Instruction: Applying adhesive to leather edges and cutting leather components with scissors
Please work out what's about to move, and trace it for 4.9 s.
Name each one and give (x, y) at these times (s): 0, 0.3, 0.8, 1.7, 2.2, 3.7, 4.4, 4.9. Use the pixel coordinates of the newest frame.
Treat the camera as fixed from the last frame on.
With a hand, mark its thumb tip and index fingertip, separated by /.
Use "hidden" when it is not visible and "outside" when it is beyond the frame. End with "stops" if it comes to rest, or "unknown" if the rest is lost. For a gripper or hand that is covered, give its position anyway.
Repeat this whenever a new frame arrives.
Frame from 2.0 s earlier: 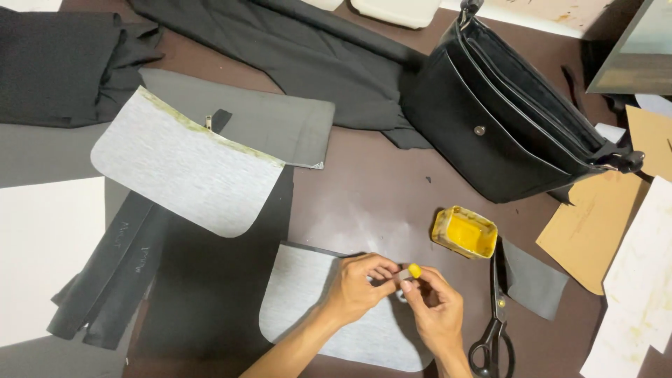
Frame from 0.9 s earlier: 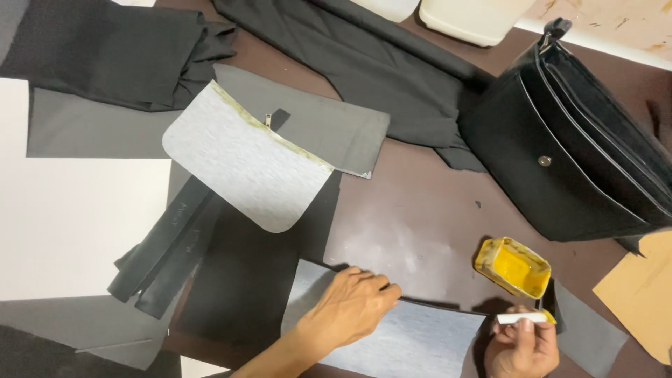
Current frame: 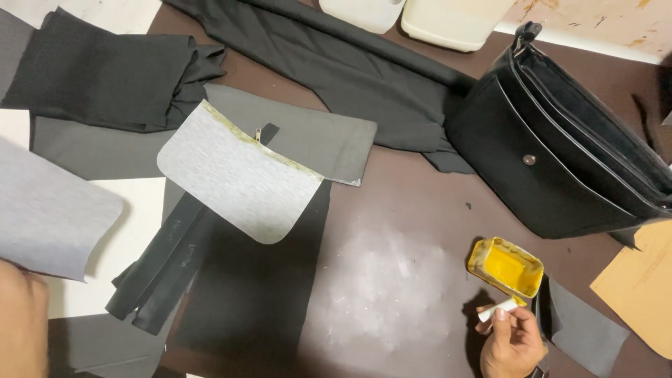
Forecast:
light grey rounded panel with dark edge: (42, 215) (63, 219) (60, 229) stops
light grey rounded panel with yellow glued edge: (239, 175) (239, 175) (239, 175) (214, 149) (45, 142) (119, 192) stops
white glue applicator with yellow tip: (500, 309) (496, 309) (490, 308) (489, 306) (488, 304) (480, 305) stops
rectangular black fabric piece: (252, 278) (252, 278) (252, 278) (252, 278) (252, 278) (260, 276) (287, 278) (289, 277)
left hand: (13, 257)/(14, 249) (72, 243)/(32, 245) (265, 250)/(250, 220) (186, 182)/(194, 179) (40, 212)/(37, 198) (309, 266)/(294, 228) (345, 281)/(336, 239) (338, 273)/(326, 233)
right hand: (501, 309)/(505, 309) (496, 309)/(500, 311) (491, 309)/(494, 311) (489, 307)/(492, 309) (488, 305)/(493, 308) (480, 306)/(483, 307) stops

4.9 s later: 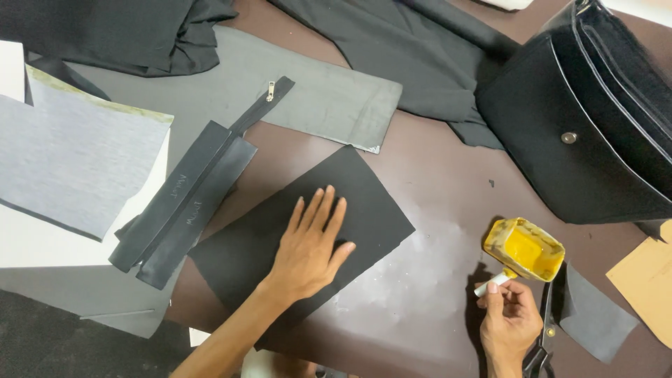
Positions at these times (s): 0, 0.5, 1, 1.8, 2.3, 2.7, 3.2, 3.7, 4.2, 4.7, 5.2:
rectangular black fabric piece: (299, 242) (301, 240) (303, 245) (116, 24) (116, 24) (116, 24) (116, 24) hidden hidden hidden hidden
black leather zipper panel: (185, 204) (185, 204) (185, 204) (185, 204) (194, 198) (197, 194) (266, 196) (293, 224) (292, 213) (298, 228) (301, 226)
left hand: (351, 241)/(340, 199) (301, 218)/(284, 183) (297, 212)/(287, 205) (191, 122)/(165, 95) (215, 171)/(185, 144) (200, 167)/(180, 175) (238, 172)/(250, 144) (292, 215)/(263, 172) (280, 260)/(280, 221) (307, 272)/(283, 230) (292, 290)/(294, 266)
right hand: (494, 282)/(498, 286) (494, 282)/(499, 286) (495, 282)/(499, 285) (491, 280)/(495, 282) (490, 281)/(494, 283) (489, 281)/(494, 283) (489, 282)/(494, 283) (484, 280)/(491, 279) (482, 281)/(488, 279) (476, 280)/(485, 279) (491, 281)/(504, 279)

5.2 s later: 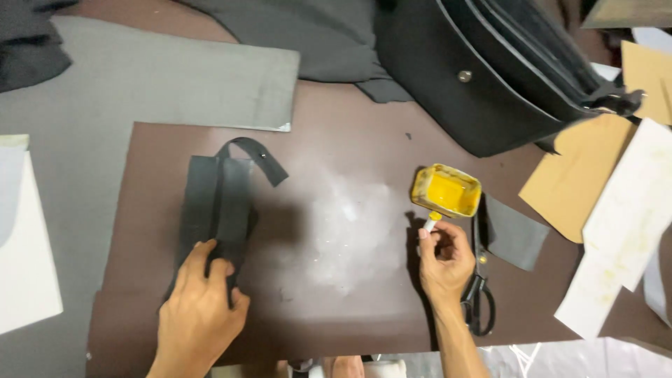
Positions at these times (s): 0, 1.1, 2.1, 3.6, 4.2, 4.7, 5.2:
white glue applicator with yellow tip: (429, 225) (486, 183) (480, 207) (501, 225) stops
black leather zipper panel: (213, 231) (211, 249) (179, 258) (206, 243) (201, 230) stops
left hand: (231, 298)/(227, 273) (182, 299)/(184, 291) (192, 281)/(171, 256) (186, 274)/(166, 257) (179, 275)/(163, 257) (175, 265)/(167, 246) (195, 225)/(176, 207)
right hand: (423, 231)/(435, 225) (495, 199)/(497, 197) (485, 222)/(498, 217) (504, 240)/(516, 233) (526, 237)/(551, 233) (443, 213)/(493, 157) (496, 166)/(585, 133)

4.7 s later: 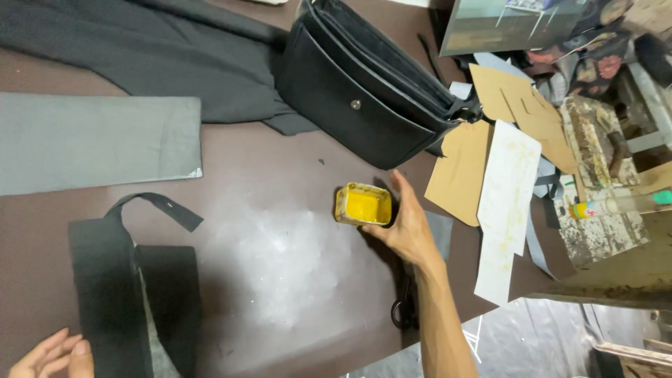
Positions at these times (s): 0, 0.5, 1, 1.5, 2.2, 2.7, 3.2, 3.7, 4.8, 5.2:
black leather zipper panel: (110, 305) (110, 305) (129, 282) (135, 278) (144, 280) (143, 298) (142, 302) (139, 315) (113, 341) (116, 341)
black leather handbag: (370, 89) (370, 89) (370, 84) (392, 79) (470, 96) (471, 113) stops
roll of black lining fabric: (158, 58) (158, 58) (158, 58) (158, 58) (158, 58) (158, 58) (180, 39) (201, 60) (138, 30) (185, 93)
small tub of yellow glue: (363, 205) (375, 213) stops
left hand: (85, 352)/(71, 332) (105, 298)/(78, 282) (168, 246)/(126, 217) (150, 236)/(116, 223) (153, 238)/(124, 222) (157, 240)/(120, 226) (152, 242)/(121, 226) (151, 243)/(123, 227) (162, 212)/(130, 186) (121, 202)/(123, 185)
right hand: (364, 229)/(394, 173) (398, 179)/(455, 143) (398, 135)/(429, 112) (435, 117)/(469, 106) (453, 150)/(488, 153) (400, 185)/(420, 167) (278, 131)/(278, 131) (265, 217)/(265, 211) (271, 78)/(259, 64) (255, 241)/(240, 234)

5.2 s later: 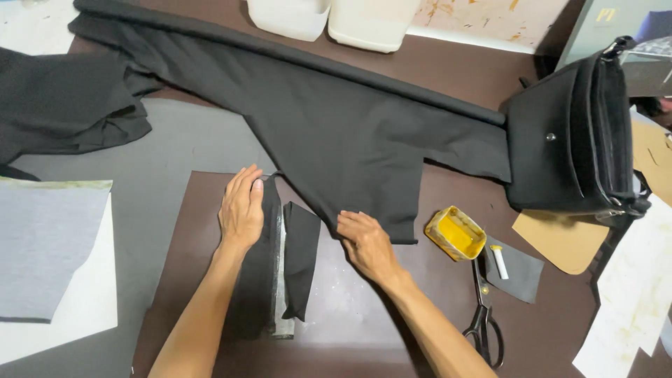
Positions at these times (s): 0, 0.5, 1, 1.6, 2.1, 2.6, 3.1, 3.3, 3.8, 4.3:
black leather zipper panel: (262, 257) (267, 286) (205, 266) (199, 259) (199, 259) (199, 259) (199, 259) (199, 259) (223, 268) (218, 271)
narrow black fabric strip: (300, 257) (300, 257) (300, 257) (300, 257) (300, 257) (300, 257) (300, 257) (201, 234) (84, 252) outside
roll of black lining fabric: (320, 110) (321, 115) (318, 139) (326, 149) (323, 152) (321, 156) (324, 156) (324, 157) (329, 152) (329, 152)
left hand: (261, 184)/(262, 174) (259, 217)/(245, 203) (154, 208)/(115, 198) (319, 235)/(315, 211) (331, 233)/(309, 193) (250, 221)/(252, 221) (266, 279)/(229, 252) (208, 255)/(206, 250) (33, 276)/(26, 312) outside
right hand: (344, 236)/(333, 227) (346, 240)/(337, 234) (343, 271)/(335, 269) (337, 282)/(335, 273) (335, 284)/(334, 273) (345, 287)/(345, 273) (346, 287)/(345, 273) (346, 287)/(346, 268) (260, 347)/(248, 310) (264, 346)/(255, 315)

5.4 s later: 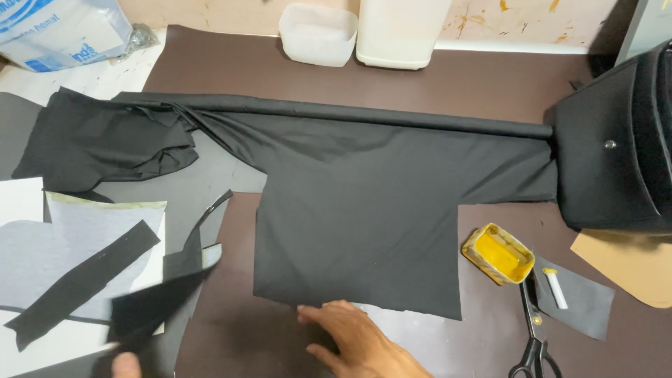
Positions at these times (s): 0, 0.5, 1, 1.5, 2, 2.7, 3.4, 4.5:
black leather zipper panel: (163, 305) (185, 319) (209, 334) (290, 280) (283, 279) (290, 277) (304, 277) (430, 233)
right hand: (311, 343)/(300, 305) (347, 376)/(315, 312) outside (375, 328)/(372, 323) (388, 311)/(385, 312) (394, 305)/(393, 304) (391, 319)/(389, 316) (418, 331)/(419, 327)

